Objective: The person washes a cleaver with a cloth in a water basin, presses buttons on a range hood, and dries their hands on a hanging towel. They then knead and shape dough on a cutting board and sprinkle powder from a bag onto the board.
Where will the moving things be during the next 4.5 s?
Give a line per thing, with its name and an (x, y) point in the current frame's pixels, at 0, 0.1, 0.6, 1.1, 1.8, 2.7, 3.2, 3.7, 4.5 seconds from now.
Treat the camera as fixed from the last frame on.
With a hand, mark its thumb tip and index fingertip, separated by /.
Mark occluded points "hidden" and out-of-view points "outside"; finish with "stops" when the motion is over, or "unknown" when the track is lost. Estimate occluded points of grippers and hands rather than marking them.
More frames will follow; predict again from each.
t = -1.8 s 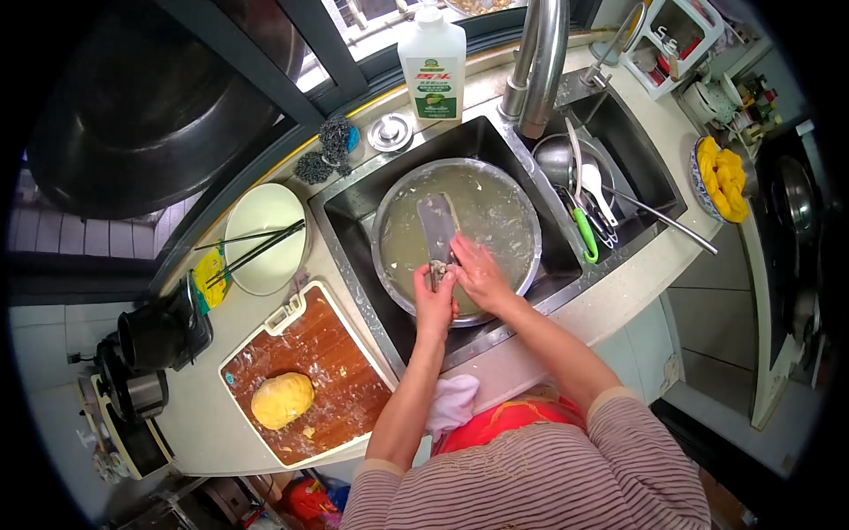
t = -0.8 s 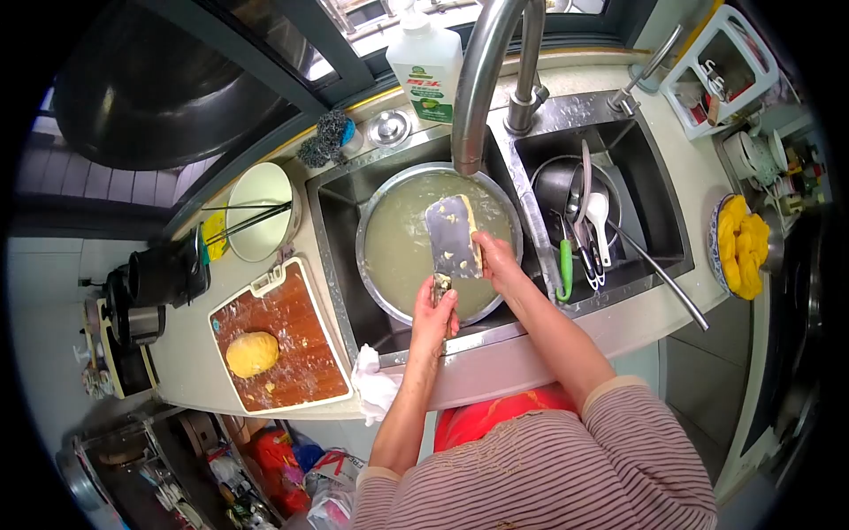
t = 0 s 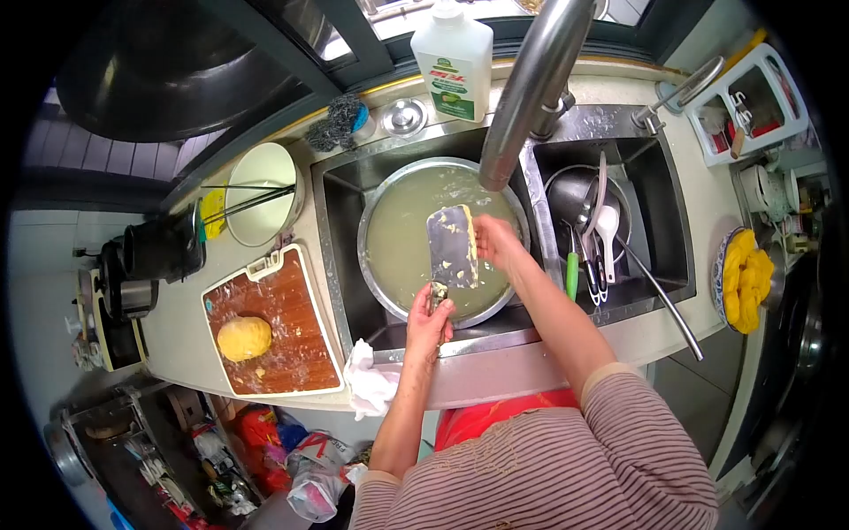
cleaver with wooden handle: (450, 258) (447, 256) (428, 261) (370, 251) (427, 281) (431, 280) (444, 285) (450, 297) (441, 263)
white dishcloth: (369, 382) (369, 382) (369, 382) (376, 412) (413, 248) (429, 249) (442, 249) (429, 258) (440, 237)
left hand: (450, 301)/(438, 284) (449, 297)/(436, 281) (438, 287)/(422, 276) (374, 286)/(363, 271) (415, 281)/(427, 287) (418, 275)/(431, 283) (431, 266)/(445, 267) (432, 266)/(447, 259) (417, 236)/(442, 233)
right hand: (473, 219)/(468, 225) (470, 224)/(468, 229) (479, 245)/(485, 249) (388, 406)/(379, 395) (428, 260)/(430, 239) (447, 271)/(441, 250) (447, 273)/(450, 269) (441, 280)/(445, 266) (446, 257)/(453, 252)

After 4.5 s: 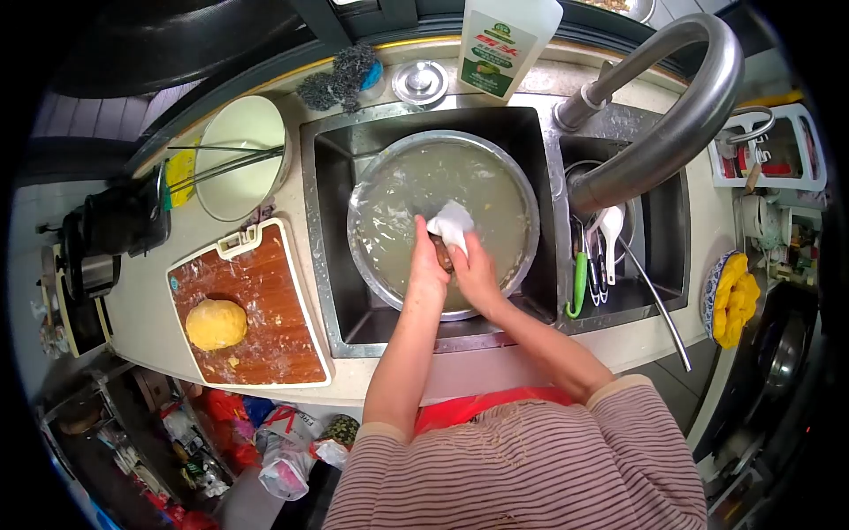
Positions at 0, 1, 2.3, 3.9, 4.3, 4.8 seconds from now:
cleaver with wooden handle: (442, 248) (446, 272) (483, 289) hidden hidden hidden
white dishcloth: (452, 224) (439, 215) (492, 210) hidden hidden hidden
left hand: (417, 217)/(445, 215) (453, 286)/(448, 274) (478, 319)/(467, 298) (717, 326)/(710, 310) (767, 334)/(765, 321) (771, 331)/(770, 319)
right hand: (454, 245)/(461, 239) (449, 232)/(454, 204) (504, 226)/(503, 221) unknown

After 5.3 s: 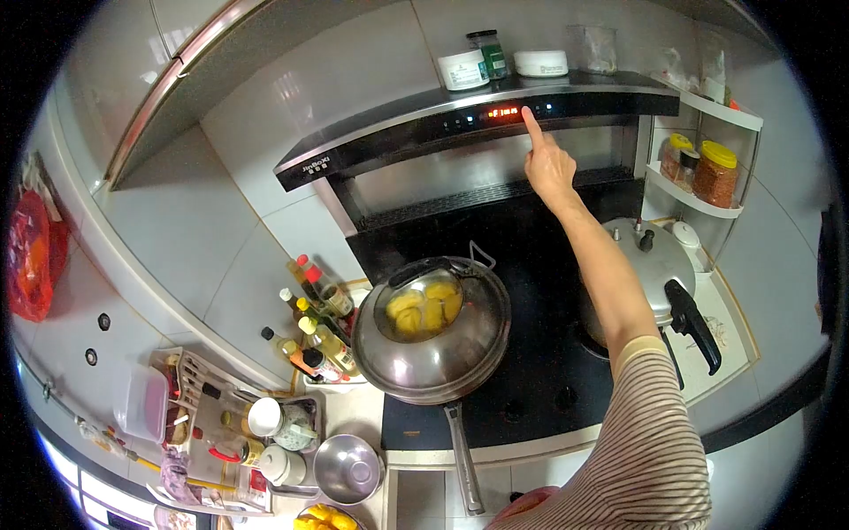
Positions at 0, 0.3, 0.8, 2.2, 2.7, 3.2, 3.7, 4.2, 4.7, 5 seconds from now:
left hand: (339, 479)/(329, 478) (336, 485)/(325, 484) outside unknown
right hand: (535, 155)/(528, 110) (531, 158)/(528, 115) (524, 166)/(520, 123) outside outside outside outside outside outside outside

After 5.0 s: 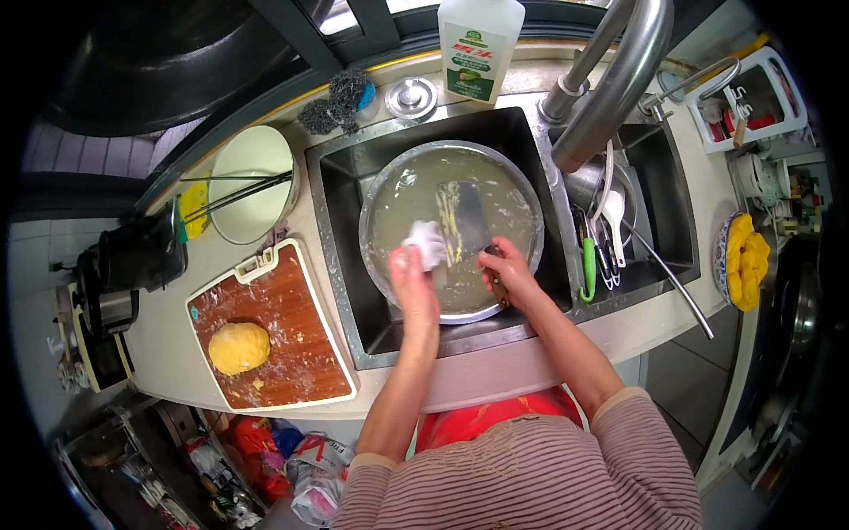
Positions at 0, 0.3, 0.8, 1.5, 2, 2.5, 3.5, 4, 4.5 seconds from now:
cleaver with wooden handle: (471, 236) (486, 253) (494, 249) (490, 246) (503, 241) (516, 242) (510, 249) (505, 244) (515, 234)
white dishcloth: (423, 245) (447, 234) (445, 234) (454, 253) (470, 277) (490, 243) (486, 211) (456, 201) (466, 237)
left hand: (417, 249)/(417, 241) (472, 243)/(461, 219) (447, 226)/(443, 225) (462, 249)/(458, 240) (460, 273)/(456, 261) (492, 252)/(486, 237) (490, 224)/(484, 211) (455, 211)/(452, 203) (491, 253)/(487, 244)
right hand: (480, 257)/(481, 245) (486, 271)/(486, 261) (503, 257)/(503, 262) (505, 256)/(505, 264) (511, 251)/(511, 259) (516, 253)/(517, 257) (510, 262)/(510, 265) (515, 262)/(513, 263) (520, 255)/(515, 253)

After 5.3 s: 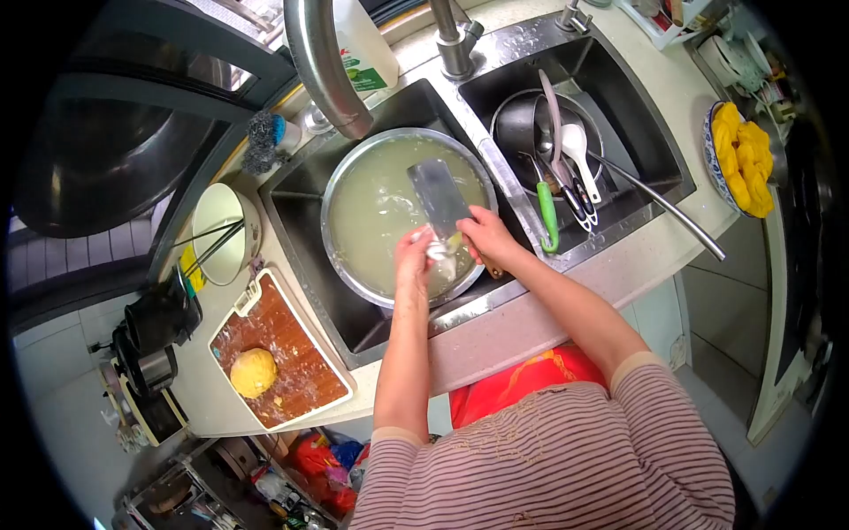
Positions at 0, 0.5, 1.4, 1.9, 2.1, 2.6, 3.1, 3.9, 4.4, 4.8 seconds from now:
cleaver with wooden handle: (447, 208) (456, 213) (446, 227) (454, 234) (444, 218) (439, 201) (352, 256) (394, 277) (406, 268) (399, 268)
white dishcloth: (439, 252) (430, 217) (405, 202) (412, 199) (387, 211) (400, 232) (403, 245) (383, 216) (407, 203) (405, 203)
left hand: (424, 228)/(420, 226) (442, 236)/(432, 217) (416, 224)/(416, 201) (427, 217)/(432, 194) (399, 223)/(398, 201) (415, 242)/(405, 229) (366, 256)/(363, 255) (397, 294)/(396, 268) (404, 298)/(406, 271) (405, 291)/(403, 273)
right hand: (461, 224)/(461, 224) (463, 234)/(461, 221) (459, 251)/(451, 239) (464, 255)/(455, 243) (462, 244)/(453, 231) (453, 231)/(446, 212) (419, 257)/(407, 238) (388, 232)/(375, 212) (407, 204)/(410, 199) (408, 217)/(411, 206)

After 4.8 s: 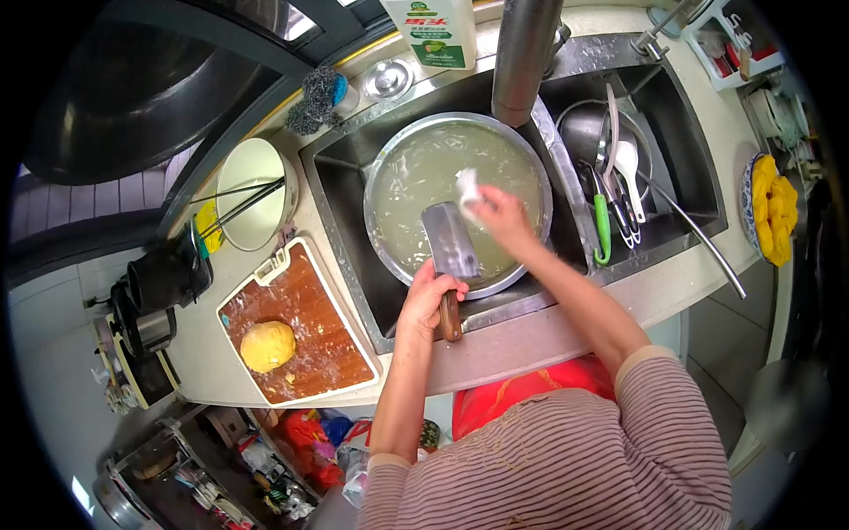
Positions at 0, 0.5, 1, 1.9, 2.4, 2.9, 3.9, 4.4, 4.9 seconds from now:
cleaver with wooden handle: (450, 256) (459, 234) (443, 225) (386, 254) (309, 312) stops
white dishcloth: (468, 191) (465, 190) (471, 207) (477, 176) (467, 214) (461, 245) (470, 245) (478, 245) (460, 244)
left hand: (459, 281)/(456, 262) (461, 275)/(441, 232) (459, 269)/(445, 255) (400, 311)/(378, 295) (338, 343)/(318, 342) (451, 232)/(462, 225) (496, 254)/(482, 243) (496, 254)/(482, 248) (434, 250)/(426, 246)
right hand: (470, 205)/(473, 195) (462, 198)/(466, 183) (468, 220)/(475, 211) (480, 189)/(488, 187) (474, 207)/(485, 202) (456, 255)/(457, 246) (456, 233)/(437, 228) (469, 219)/(462, 228) (501, 209)/(494, 201)

